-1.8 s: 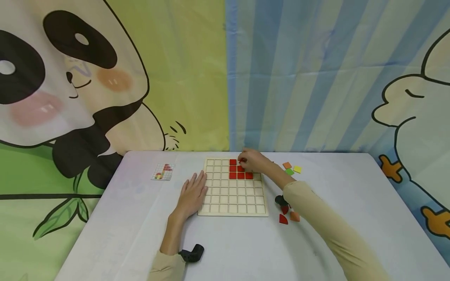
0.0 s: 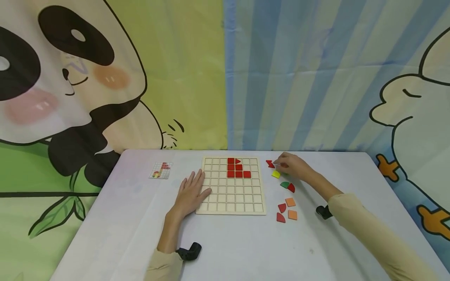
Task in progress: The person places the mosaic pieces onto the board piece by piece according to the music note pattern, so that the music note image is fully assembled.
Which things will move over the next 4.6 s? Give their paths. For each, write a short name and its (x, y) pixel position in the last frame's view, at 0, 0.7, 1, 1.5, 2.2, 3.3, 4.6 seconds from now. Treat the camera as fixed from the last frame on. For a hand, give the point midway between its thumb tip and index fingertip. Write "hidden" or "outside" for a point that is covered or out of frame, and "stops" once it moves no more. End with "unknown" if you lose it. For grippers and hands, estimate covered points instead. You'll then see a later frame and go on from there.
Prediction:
red triangle tile: (271, 165) (269, 164) (270, 164) (271, 163) (270, 163) (247, 166) (245, 168)
right hand: (273, 168) (270, 171) (269, 169) (267, 168) (266, 168) (242, 170) (275, 187)

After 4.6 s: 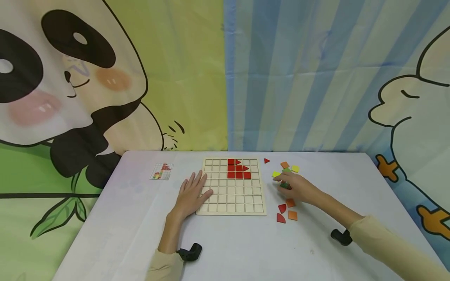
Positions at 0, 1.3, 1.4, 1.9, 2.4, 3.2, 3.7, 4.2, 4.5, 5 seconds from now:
red triangle tile: (266, 161) (267, 159) (267, 160) (265, 162) (259, 173) (255, 174) stops
right hand: (275, 187) (262, 161) (262, 162) (259, 166) (253, 178) (250, 177) (252, 176) (263, 200) (275, 214) (286, 211)

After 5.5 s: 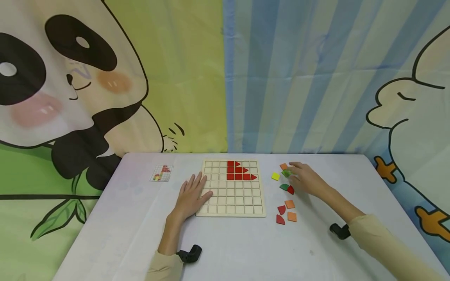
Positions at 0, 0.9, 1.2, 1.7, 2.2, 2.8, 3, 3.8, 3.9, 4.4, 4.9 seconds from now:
orange square tile: (284, 166) (282, 162) (281, 160) (232, 186) stops
green square tile: (286, 173) (286, 173) (286, 173) (286, 173) (286, 173) (286, 173) (286, 173) (286, 172) (286, 171) (267, 173) (234, 194)
right hand: (286, 177) (281, 165) (276, 164) (231, 189) (227, 188) (229, 188) (234, 194) (283, 174) (283, 175) (265, 177) (230, 198)

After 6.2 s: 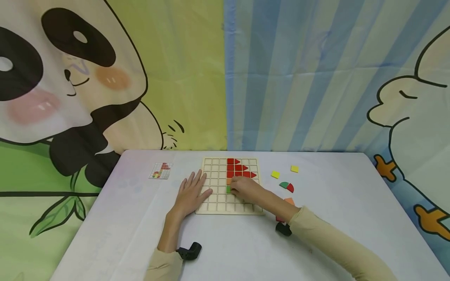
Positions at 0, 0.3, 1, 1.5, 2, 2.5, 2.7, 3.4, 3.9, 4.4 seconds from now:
orange square tile: (290, 201) (290, 201) (290, 201) (290, 201) (288, 201) (288, 201) (287, 201) (286, 198) (250, 202) (231, 201)
right hand: (229, 196) (238, 216) (269, 228) (290, 211) (291, 211) (288, 211) (289, 212) (285, 203) (247, 206) (228, 205)

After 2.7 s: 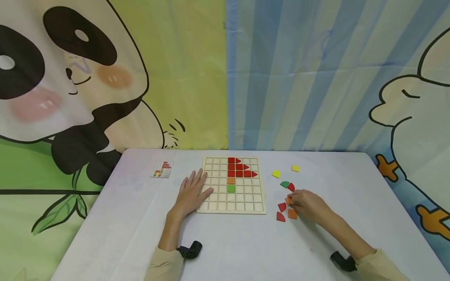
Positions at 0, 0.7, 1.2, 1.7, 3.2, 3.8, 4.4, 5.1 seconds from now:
orange square tile: (288, 201) (287, 197) (250, 201) (232, 200) stops
right hand: (290, 211) (286, 203) (248, 205) (229, 204) (226, 200) (228, 201) (268, 194) (294, 199)

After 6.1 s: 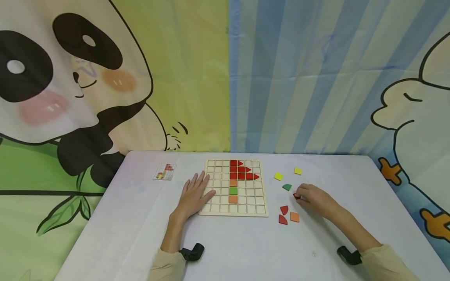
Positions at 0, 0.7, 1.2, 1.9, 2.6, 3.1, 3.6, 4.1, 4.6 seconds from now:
red quarter-circle tile: (297, 196) (297, 197) (280, 197) (230, 211) (230, 211) (232, 208) stops
right hand: (295, 202) (293, 202) (276, 203) (230, 215) (229, 216) (230, 212) (231, 214) (247, 219) (282, 179)

